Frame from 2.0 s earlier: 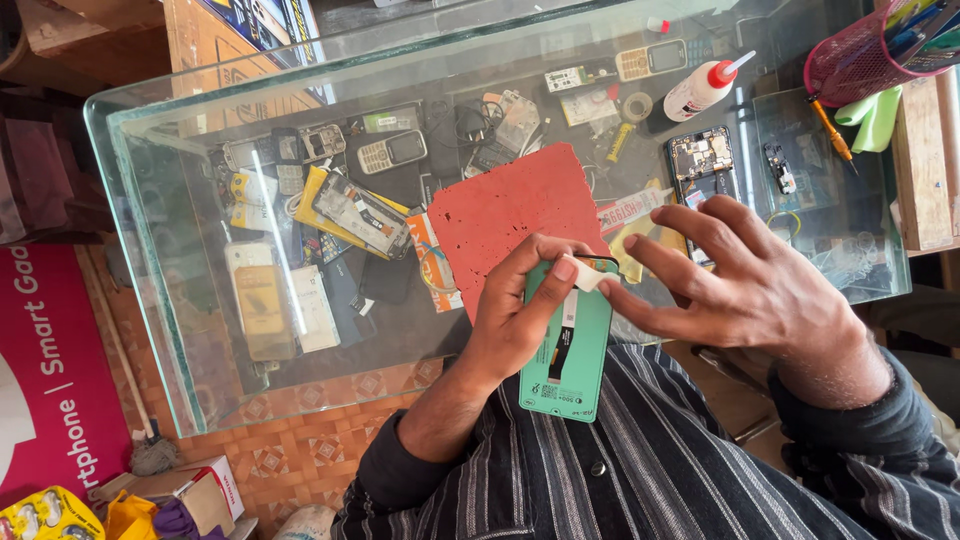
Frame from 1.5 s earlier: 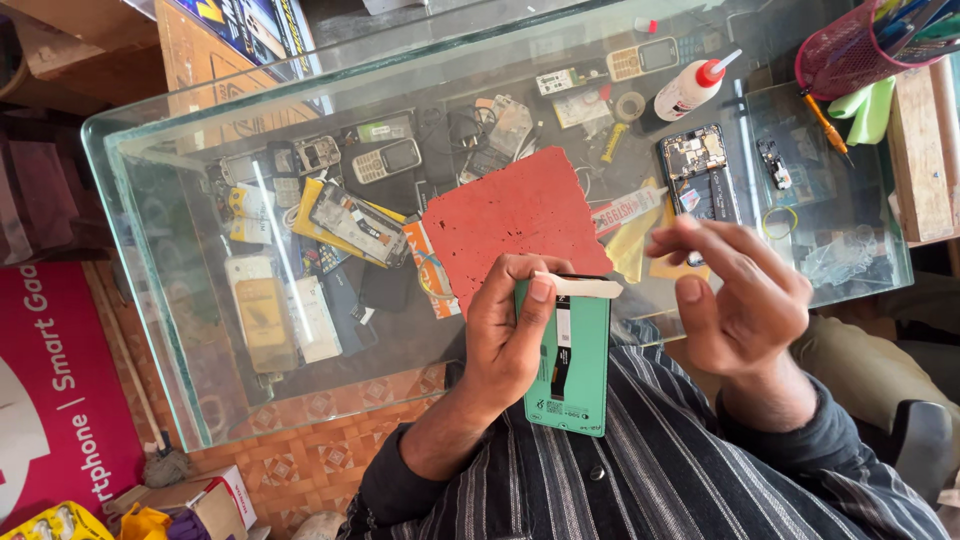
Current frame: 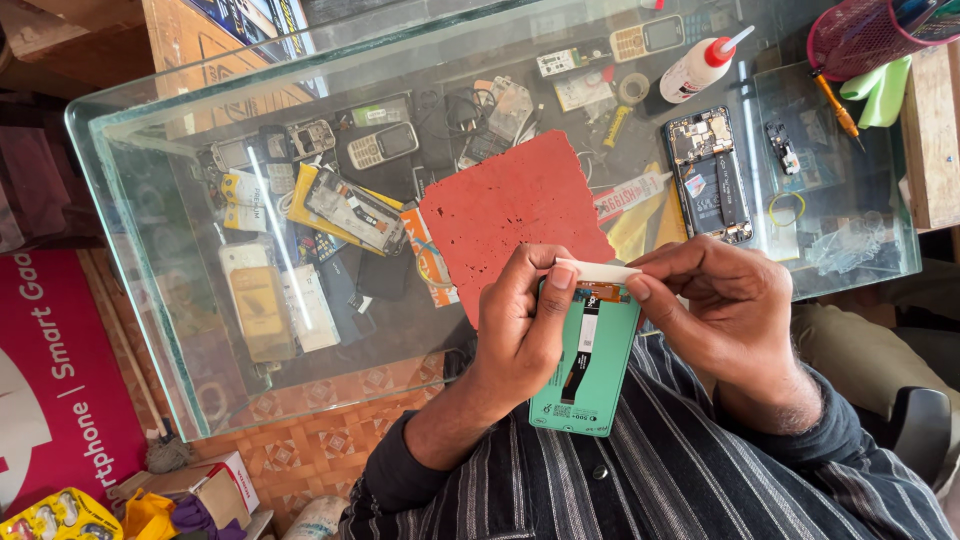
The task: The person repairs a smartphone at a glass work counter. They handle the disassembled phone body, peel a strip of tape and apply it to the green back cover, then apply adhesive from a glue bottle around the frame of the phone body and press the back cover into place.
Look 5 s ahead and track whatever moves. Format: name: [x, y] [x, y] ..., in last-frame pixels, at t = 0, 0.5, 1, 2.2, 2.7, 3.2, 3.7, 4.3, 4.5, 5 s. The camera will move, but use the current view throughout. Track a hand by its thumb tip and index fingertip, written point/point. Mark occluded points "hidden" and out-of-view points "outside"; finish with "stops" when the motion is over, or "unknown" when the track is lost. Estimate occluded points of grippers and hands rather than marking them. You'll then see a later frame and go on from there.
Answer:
left hand: [565, 271]/[576, 270] [560, 271]/[571, 270] [554, 279]/[563, 278] [570, 291]/[572, 280] [573, 299]/[573, 277] [557, 289]/[561, 281] stops
right hand: [638, 281]/[642, 276] [635, 290]/[640, 282] [630, 295]/[631, 284] [669, 297]/[634, 284] [638, 290]/[635, 280] [636, 291]/[638, 278] [637, 294]/[643, 278] [637, 288]/[643, 275] stops

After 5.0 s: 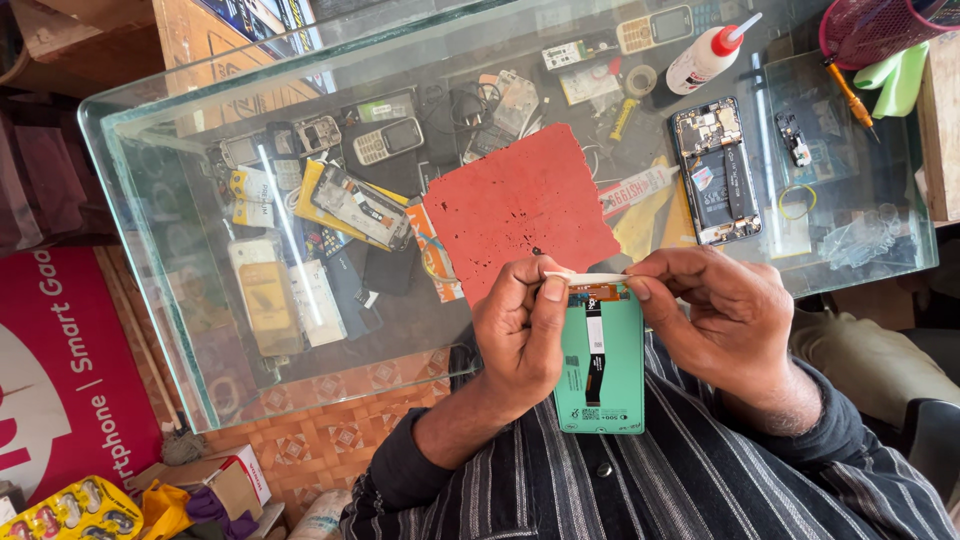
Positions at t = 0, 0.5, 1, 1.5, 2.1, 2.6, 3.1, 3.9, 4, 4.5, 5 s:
green-backed phone panel: [600, 357] [594, 369] [600, 366] [599, 367] [596, 366] [594, 372] [592, 371] [591, 377] [591, 377] [582, 341] [605, 341]
white tape strip: [593, 278] [598, 278] [603, 278] [605, 277] [600, 286] [597, 308] [591, 308] [604, 314] [605, 312] [583, 306] [613, 338]
left hand: [555, 281]/[564, 275] [569, 276]/[578, 273] [568, 277]/[577, 271] [564, 280]/[574, 274] [565, 289]/[570, 272] [562, 306]/[568, 300] [546, 318]/[556, 294] [594, 310]/[598, 305] [590, 310]/[596, 305] [560, 314]/[567, 294] [583, 347]/[590, 330]
right hand: [639, 279]/[646, 263] [647, 279]/[652, 266] [654, 282]/[652, 272] [655, 279]/[649, 270] [647, 292]/[647, 279] [626, 308]/[630, 294] [630, 309]/[632, 302] [633, 318]/[625, 310] [634, 318]/[626, 314] [659, 346]/[659, 264] [625, 347]/[638, 336]

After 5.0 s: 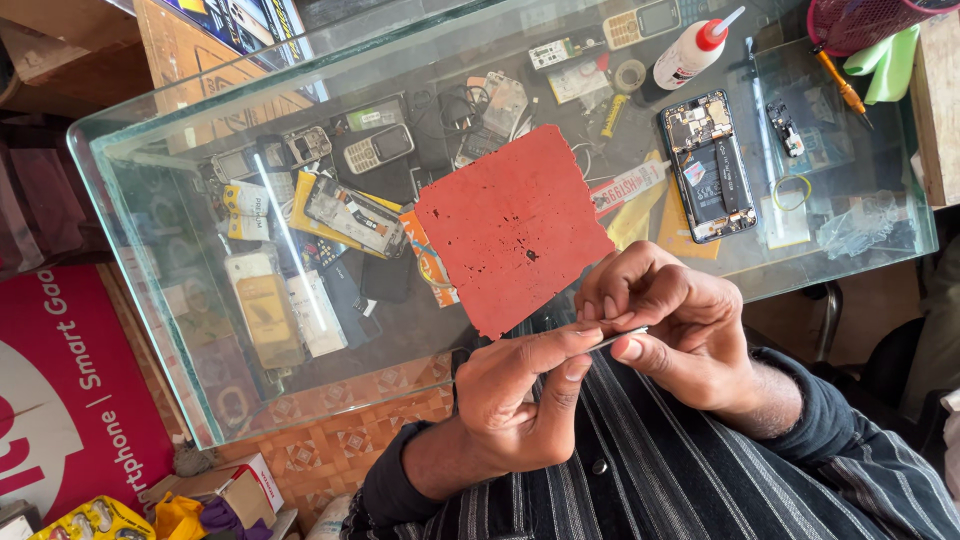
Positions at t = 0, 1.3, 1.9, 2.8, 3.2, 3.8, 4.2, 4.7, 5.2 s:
green-backed phone panel: [600, 345] [614, 348] [584, 370] [579, 364] [585, 360] [588, 359] [586, 362] [588, 369] [608, 324]
white tape strip: [607, 342] hidden [589, 345] [587, 312] [592, 308] [598, 303] [590, 314] [601, 321] [627, 257]
left hand: [579, 352]/[584, 334] [582, 354]/[588, 338] [563, 350]/[572, 329] [566, 323]/[581, 298] [568, 324]/[587, 285] [567, 323]/[592, 281] [577, 338]/[584, 297] [573, 331]/[578, 317] [603, 329]/[587, 273]
right hand: [620, 351]/[633, 339] [632, 342]/[642, 331] [645, 337]/[647, 316] [599, 334]/[614, 304] [599, 327]/[622, 299] [594, 318]/[622, 293] [615, 310]/[622, 302] [613, 325]/[609, 314] [646, 264]/[649, 257]

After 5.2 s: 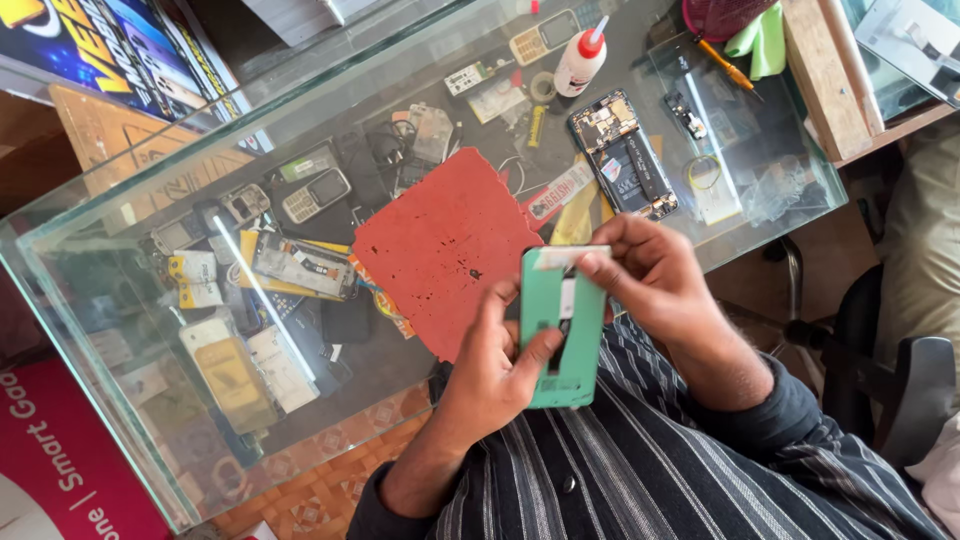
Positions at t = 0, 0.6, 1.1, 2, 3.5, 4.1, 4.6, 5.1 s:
green-backed phone panel: [561, 326] [737, 218] [705, 182] [743, 134] [701, 106] [681, 119] [692, 134] [692, 134]
white tape strip: [567, 258] [805, 187] [768, 209] [770, 195] hidden hidden hidden hidden
disassembled phone body: [624, 158] [624, 158] [624, 158] [598, 139] [445, 265] [471, 249] stops
red work mat: [446, 252] [449, 249] [455, 251] [476, 246] stops
left hand: [556, 332]/[534, 280] [583, 250]/[547, 211] [437, 238]/[360, 221] [651, 166]/[599, 96] [447, 264]/[401, 202] [494, 242]/[449, 195] [501, 256]/[454, 196] [504, 246]/[451, 203]
right hand: [585, 262]/[588, 254] [808, 203]/[804, 172] [756, 204]/[757, 161] [777, 169]/[786, 132] [724, 164]/[713, 116] [693, 183]/[683, 125] [699, 196]/[715, 153] [586, 269]/[570, 239]

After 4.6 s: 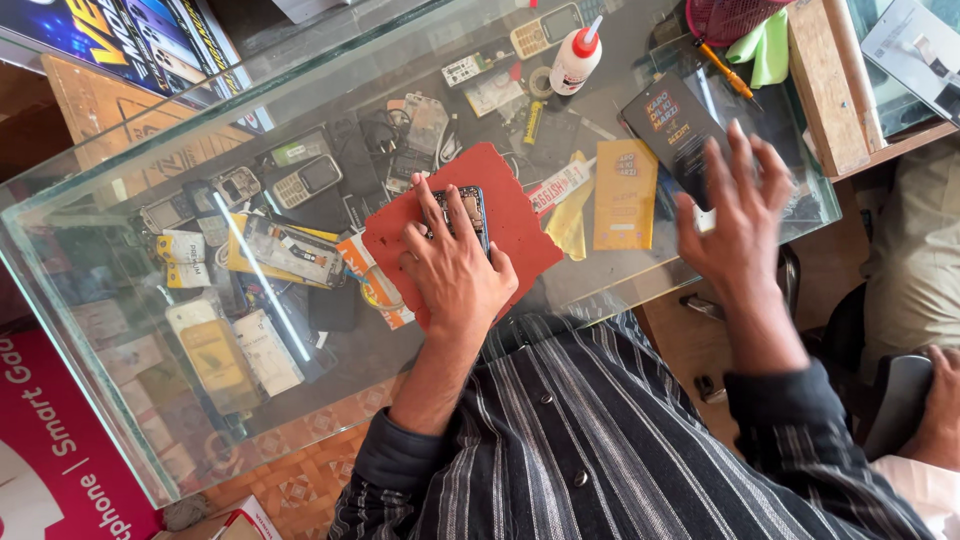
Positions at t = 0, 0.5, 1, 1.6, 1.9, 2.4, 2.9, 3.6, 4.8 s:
disassembled phone body: [462, 243] [460, 241] [463, 251] [462, 250] [462, 250] [462, 250] [462, 250] [462, 250] [441, 272]
red and white glue tube: [558, 187] [558, 187] [554, 198] [620, 315] [622, 275] [596, 355] [543, 339] [640, 245] [495, 237]
small white cap: hidden hidden hidden hidden hidden [518, 329] [503, 318] [544, 194] [543, 172]
yellow-orange flat packet: [624, 195] [624, 195] [624, 195] [624, 195] [599, 100] stops
left hand: [490, 253]/[446, 190] [493, 243]/[441, 197] [470, 268]/[437, 229] [453, 264]/[436, 231] [451, 261]/[434, 231] [547, 356]/[542, 295] [510, 295]/[501, 318] [565, 196]/[533, 194] [427, 223]/[425, 223]
right hand: [694, 203]/[713, 160] [578, 268]/[564, 237] [556, 244]/[538, 217] [626, 328]/[615, 295] [624, 306]/[623, 288] [661, 363]/[673, 325] [622, 346]/[600, 316] [707, 276]/[675, 245] [540, 265]/[536, 214]

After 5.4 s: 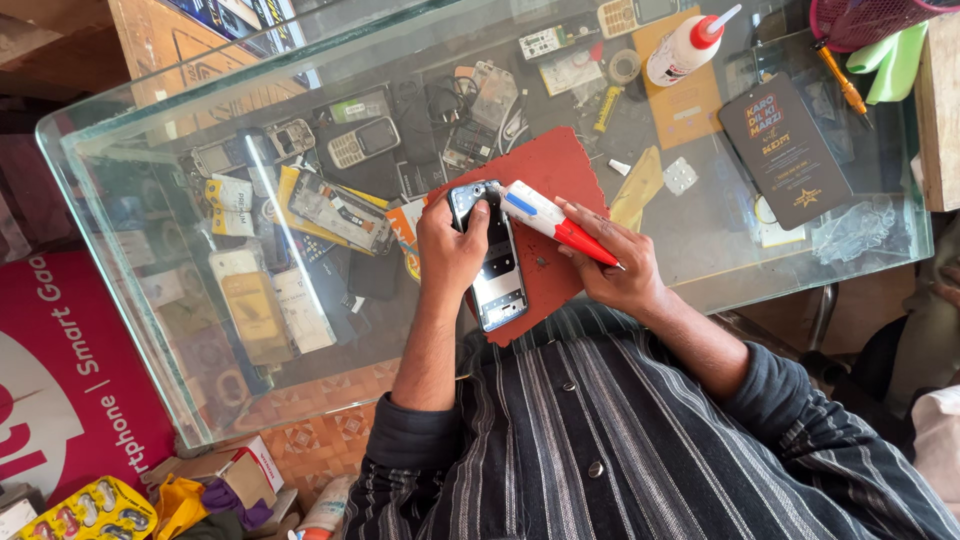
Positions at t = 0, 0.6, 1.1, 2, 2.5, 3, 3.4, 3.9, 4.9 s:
left hand: [482, 202]/[484, 190] [484, 202]/[485, 190] [484, 201]/[485, 189] [484, 201]/[483, 192] [486, 200]/[485, 191] [477, 185]/[471, 167] [483, 185]/[480, 154] stops

